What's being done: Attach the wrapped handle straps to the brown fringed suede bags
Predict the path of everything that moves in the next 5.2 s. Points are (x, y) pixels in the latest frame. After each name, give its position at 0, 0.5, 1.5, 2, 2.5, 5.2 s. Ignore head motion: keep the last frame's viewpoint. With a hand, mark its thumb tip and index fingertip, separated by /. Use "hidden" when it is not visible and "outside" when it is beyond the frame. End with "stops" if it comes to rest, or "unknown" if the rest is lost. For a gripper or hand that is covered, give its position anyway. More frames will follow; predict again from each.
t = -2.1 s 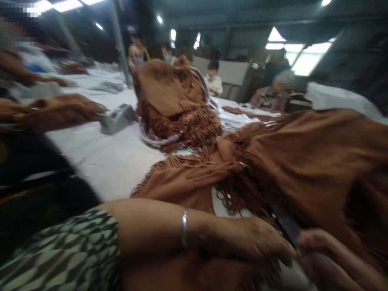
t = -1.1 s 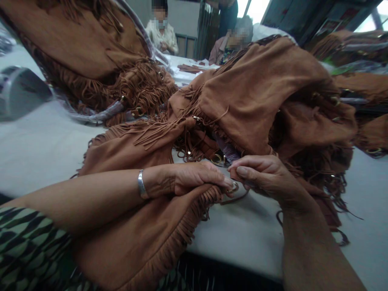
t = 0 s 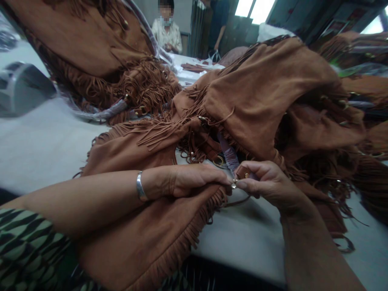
brown fringed suede bag: (142, 212) (144, 214) (144, 217) (145, 220) (143, 219) (137, 168)
plastic-wrapped handle strap: (229, 154) (231, 155) (231, 158) (244, 167) (244, 165) hidden
left hand: (234, 184)/(232, 191) (234, 186)/(232, 192) (236, 195)/(236, 204) (236, 210)/(231, 215) (232, 189)/(228, 196) (241, 177)/(229, 188)
right hand: (233, 182)/(236, 184) (233, 184)/(235, 186) (240, 182)/(245, 199) (240, 217)/(244, 221) (237, 201)/(245, 205) unknown

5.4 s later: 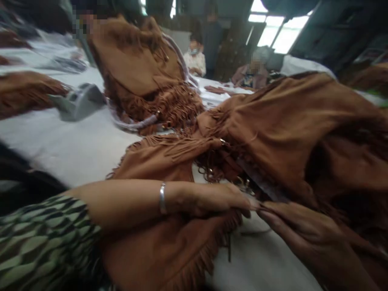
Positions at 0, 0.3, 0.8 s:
left hand: (264, 210)/(255, 220) (278, 218)/(253, 223) (269, 218)/(259, 229)
right hand: (266, 217)/(258, 211) (263, 219)/(256, 222) (270, 221)/(267, 228)

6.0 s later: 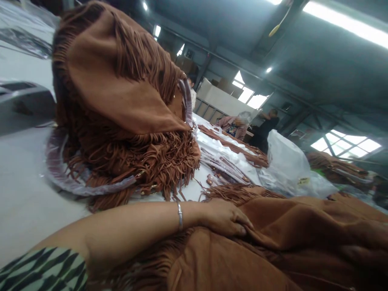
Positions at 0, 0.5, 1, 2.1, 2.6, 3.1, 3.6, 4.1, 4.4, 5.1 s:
brown fringed suede bag: (221, 263) (212, 276) (210, 276) (195, 285) (195, 285) (195, 285) outside outside outside outside
plastic-wrapped handle strap: hidden (211, 178) (212, 179) hidden hidden hidden hidden outside outside hidden
left hand: (243, 233)/(252, 230) (244, 267)/(253, 266) (248, 268)/(253, 263) (272, 232)/(253, 235) unknown

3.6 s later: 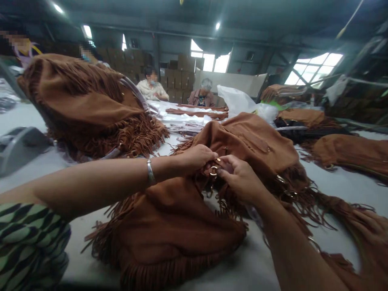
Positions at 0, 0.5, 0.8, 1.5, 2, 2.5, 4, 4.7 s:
brown fringed suede bag: (170, 222) (163, 237) (163, 234) (153, 239) (160, 243) (165, 259) (166, 265) (165, 266)
plastic-wrapped handle strap: (252, 210) (238, 192) (231, 197) (234, 208) (233, 200) (229, 199) (226, 208) (232, 210)
left hand: (218, 155)/(213, 166) (204, 181)/(207, 164) (205, 174)/(207, 158) (214, 173)/(211, 165) (214, 172)/(214, 175) (206, 178)/(208, 171) (206, 180)/(205, 173) (208, 186)/(212, 175)
right hand: (218, 168)/(215, 160) (227, 165)/(226, 174) (216, 169)/(217, 176) (218, 169)/(221, 169) (220, 174)/(221, 170) (228, 162)/(219, 169) (205, 176)/(209, 183) (211, 178)/(214, 185)

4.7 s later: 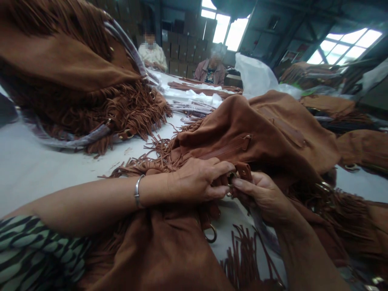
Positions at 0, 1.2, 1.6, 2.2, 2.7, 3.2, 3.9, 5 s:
brown fringed suede bag: (164, 252) (162, 241) (163, 238) (165, 238) (169, 232) (168, 232) (167, 237) (178, 244)
plastic-wrapped handle strap: (264, 229) (255, 222) (253, 223) (251, 229) (251, 226) (248, 225) (242, 225) (250, 212)
left hand: (227, 188)/(233, 172) (224, 184)/(224, 174) (223, 179)/(226, 167) (222, 180)/(227, 163) (223, 179)/(234, 157) (222, 182)/(229, 166) (222, 181)/(228, 166) (223, 192)/(226, 181)
right hand: (234, 178)/(234, 186) (231, 166)/(233, 182) (230, 165)/(228, 180) (232, 163)/(227, 177) (231, 163)/(226, 177) (232, 165)/(228, 179) (232, 164)/(228, 178) (228, 171)/(229, 185)

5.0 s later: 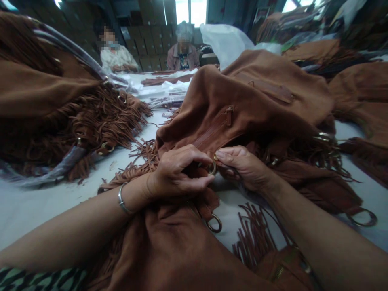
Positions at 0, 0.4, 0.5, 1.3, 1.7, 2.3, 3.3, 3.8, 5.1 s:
brown fringed suede bag: (173, 251) (186, 253) (185, 252) (176, 254) (172, 255) (174, 256) (164, 248) (167, 243) (166, 242)
plastic-wrapped handle strap: (249, 190) (251, 193) (253, 194) (251, 194) (251, 191) (269, 192) (262, 191) (257, 191) (245, 193)
left hand: (214, 177)/(213, 165) (216, 180)/(215, 168) (217, 182)/(217, 169) (216, 186)/(217, 173) (217, 187)/(217, 173) (217, 191)/(219, 173) (210, 167)/(206, 155) (209, 164)/(203, 157) (201, 163)/(193, 155)
right hand: (215, 154)/(222, 168) (216, 155)/(221, 167) (216, 154)/(220, 167) (219, 154)/(225, 168) (219, 157)/(228, 170) (224, 163)/(231, 177) (220, 156)/(226, 168) (219, 156)/(224, 169) (211, 153)/(214, 164)

